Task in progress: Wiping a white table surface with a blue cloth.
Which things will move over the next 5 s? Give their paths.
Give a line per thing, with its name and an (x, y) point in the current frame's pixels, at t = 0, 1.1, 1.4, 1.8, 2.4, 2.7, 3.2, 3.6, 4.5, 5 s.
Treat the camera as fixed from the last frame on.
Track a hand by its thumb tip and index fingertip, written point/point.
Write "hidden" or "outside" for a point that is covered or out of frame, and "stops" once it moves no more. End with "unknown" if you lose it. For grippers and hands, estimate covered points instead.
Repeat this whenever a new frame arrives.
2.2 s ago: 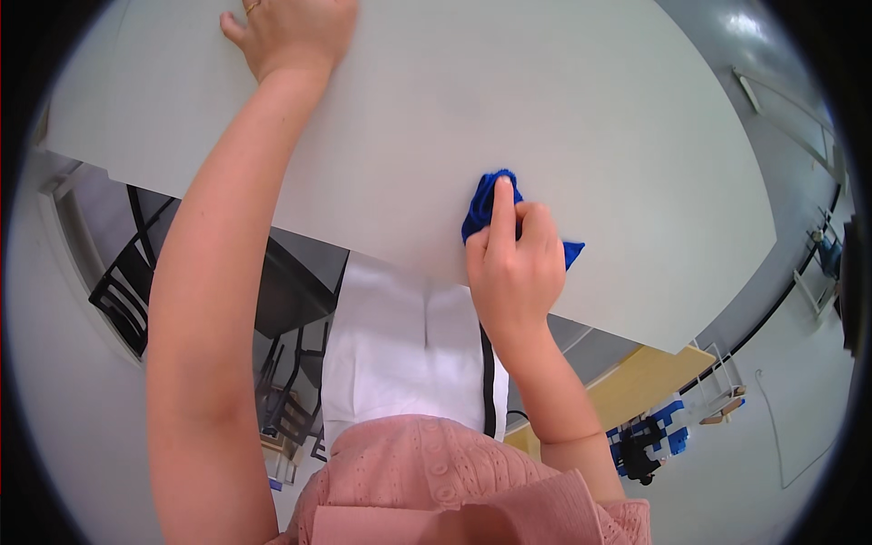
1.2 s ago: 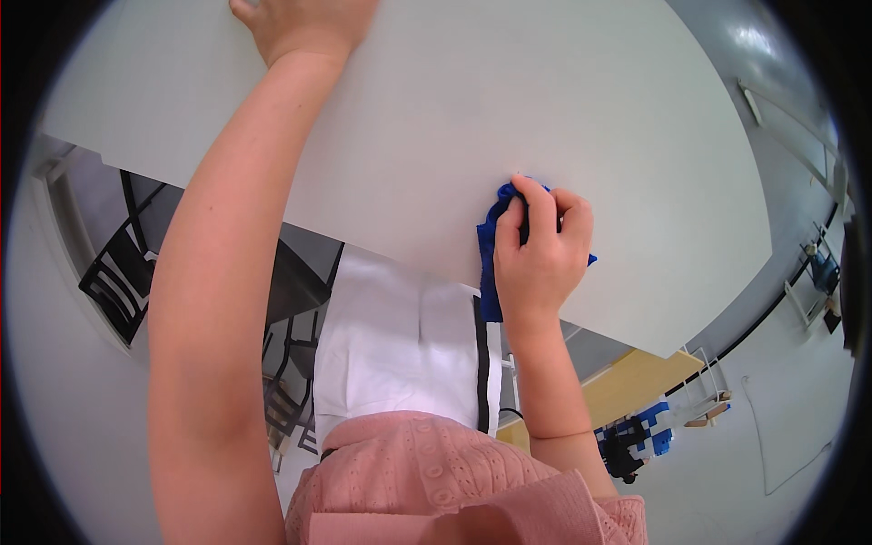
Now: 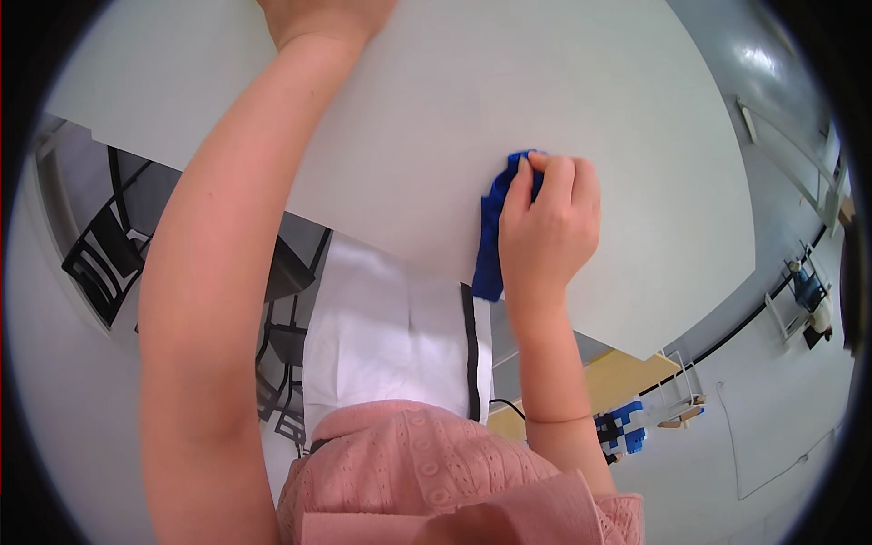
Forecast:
blue cloth: (501, 218) (501, 235) (490, 251) (489, 250) (484, 254) (481, 253) (446, 222) (592, 287) (612, 235) (679, 109)
right hand: (526, 174)/(533, 182) (521, 188)/(529, 189) (504, 209)/(513, 211) (512, 207)/(523, 206) (509, 206)/(519, 212) (511, 205)/(521, 211) (373, 178)/(373, 174) (635, 253)/(640, 257) (585, 244)/(622, 226) (668, 133)/(694, 121)

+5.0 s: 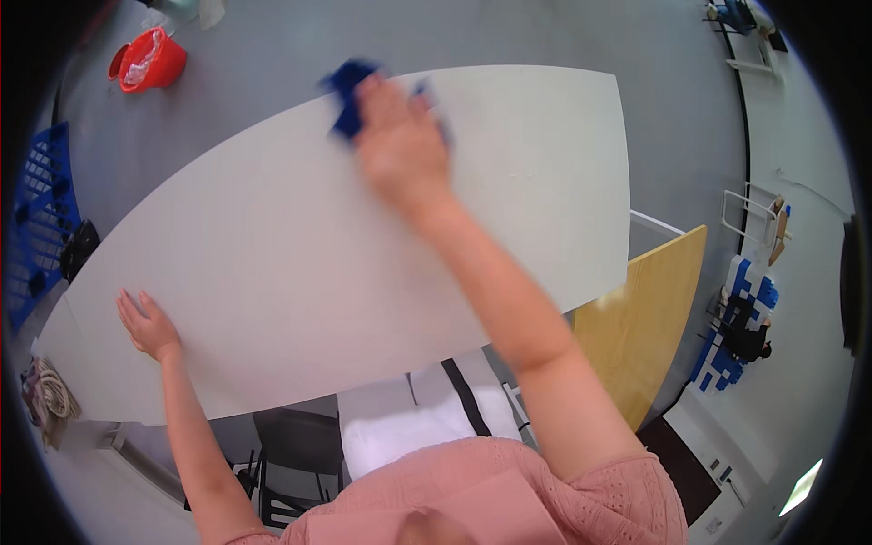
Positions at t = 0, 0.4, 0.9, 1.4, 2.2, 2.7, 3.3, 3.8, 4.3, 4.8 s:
blue cloth: (367, 104) (546, 123) (453, 217) (540, 205) (540, 188) (528, 197) (533, 208) (556, 248) (563, 244) (571, 221)
right hand: (386, 128)/(390, 88) (539, 147)/(551, 110) (474, 241)/(457, 206) (527, 206)/(524, 178) (537, 180)/(533, 154) (521, 190)/(517, 164) (510, 192)/(509, 167) (554, 230)/(562, 206) (558, 219)/(563, 197) (560, 201)/(563, 180)

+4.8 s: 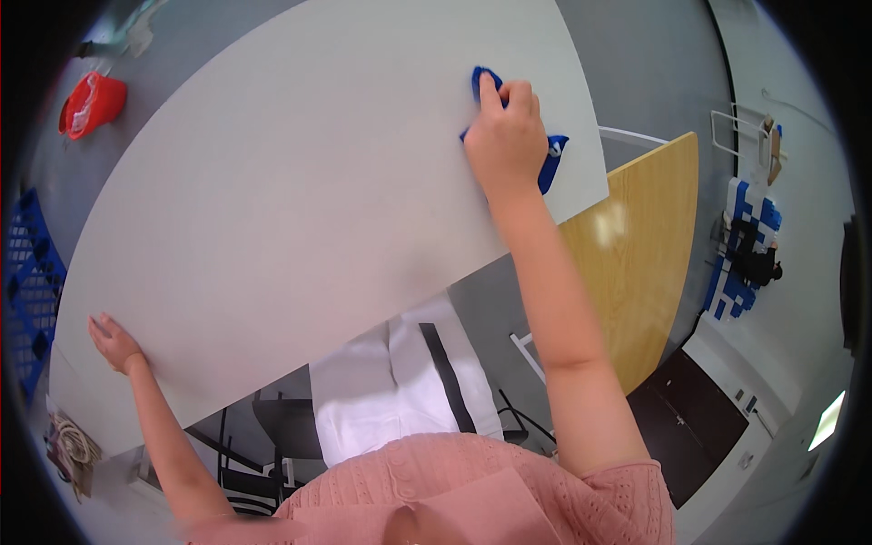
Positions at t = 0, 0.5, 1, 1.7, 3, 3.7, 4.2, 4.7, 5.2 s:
blue cloth: (511, 131) (568, 149) (545, 185) (546, 183) (547, 72) (488, 40) (504, 31) (506, 29) (526, 13)
right hand: (490, 110)/(488, 85) (567, 135)/(579, 116) (552, 169)/(558, 143) (552, 165)/(560, 139) (521, 24)/(547, 7) (464, 13)/outside (480, 3)/outside (487, 19)/outside outside

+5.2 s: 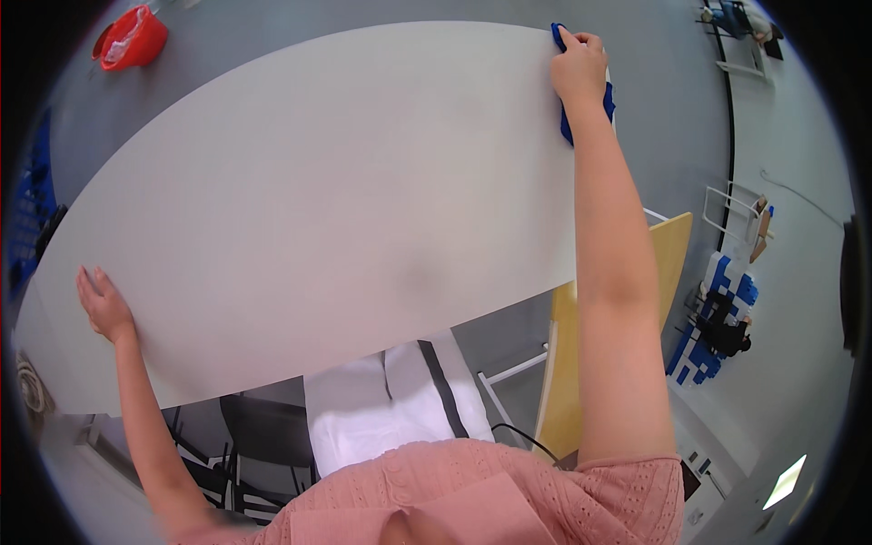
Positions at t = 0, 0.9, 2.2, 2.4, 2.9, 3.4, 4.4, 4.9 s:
blue cloth: (580, 89) (523, 104) (561, 83) (556, 92) (504, 108) (494, 119) stops
right hand: (564, 54)/(557, 28) (480, 87)/(474, 59) (541, 75)/(545, 58) (530, 78)/(534, 61) (464, 98)/(459, 72) (449, 117)/(437, 88) (457, 124)/(439, 94) (458, 127)/(440, 96)

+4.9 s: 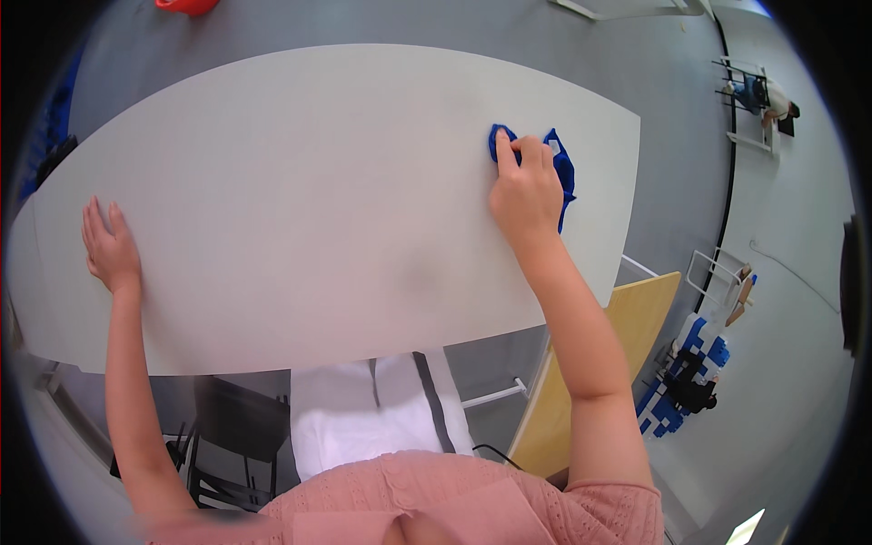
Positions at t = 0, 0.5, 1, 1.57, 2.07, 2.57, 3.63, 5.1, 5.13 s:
blue cloth: (542, 163) (541, 154) (540, 168) (542, 153) (535, 172) (532, 175) (588, 138) (444, 165) (411, 182)
right hand: (511, 163)/(503, 132) (510, 151)/(505, 120) (510, 164)/(502, 129) (515, 136)/(512, 102) (485, 160)/(485, 130) (483, 162)/(482, 133) (573, 132)/(576, 109) (402, 156)/(392, 126) (352, 194)/(338, 164)

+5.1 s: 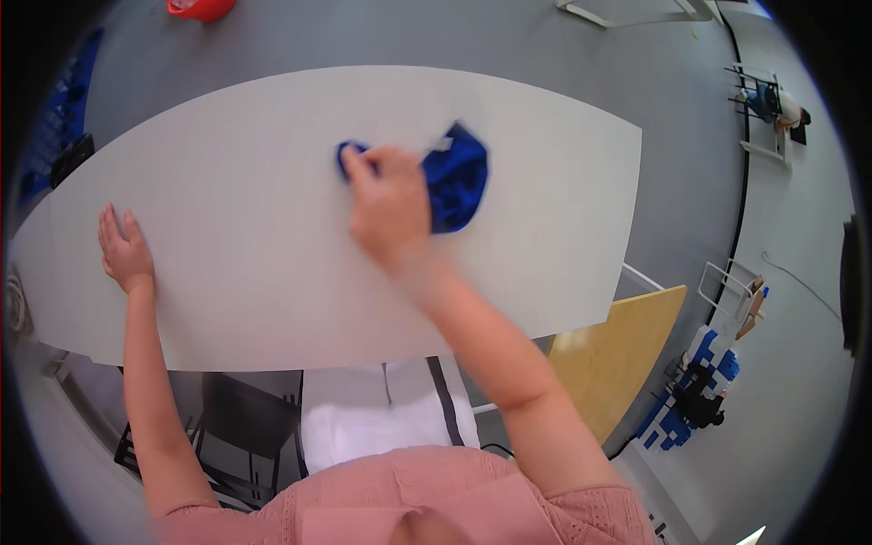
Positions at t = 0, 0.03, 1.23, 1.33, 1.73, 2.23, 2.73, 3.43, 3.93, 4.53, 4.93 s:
blue cloth: (440, 178) (407, 195) (492, 384) (515, 372) (590, 373) (634, 355) (629, 281) (443, 210) (491, 234) (446, 247) (558, 280)
left hand: (126, 215)/(107, 206) (127, 214)/(108, 205) (417, 398)/(423, 386) (420, 390)/(427, 379) (526, 361)/(511, 337) (579, 349)/(579, 327) (509, 242)/(524, 222) (359, 186)/(338, 151) (410, 257)/(395, 248) (301, 153)/(259, 138) (293, 162)/(249, 147)
right hand: (400, 169)/(390, 140) (351, 206)/(338, 178) (598, 363)/(580, 337) (610, 354)/(598, 329) (678, 345)/(665, 326) (704, 353)/(676, 344) (688, 301)/(696, 274) (534, 226)/(552, 205) (560, 229)/(563, 216) (411, 238)/(443, 194) (557, 262)/(588, 247)

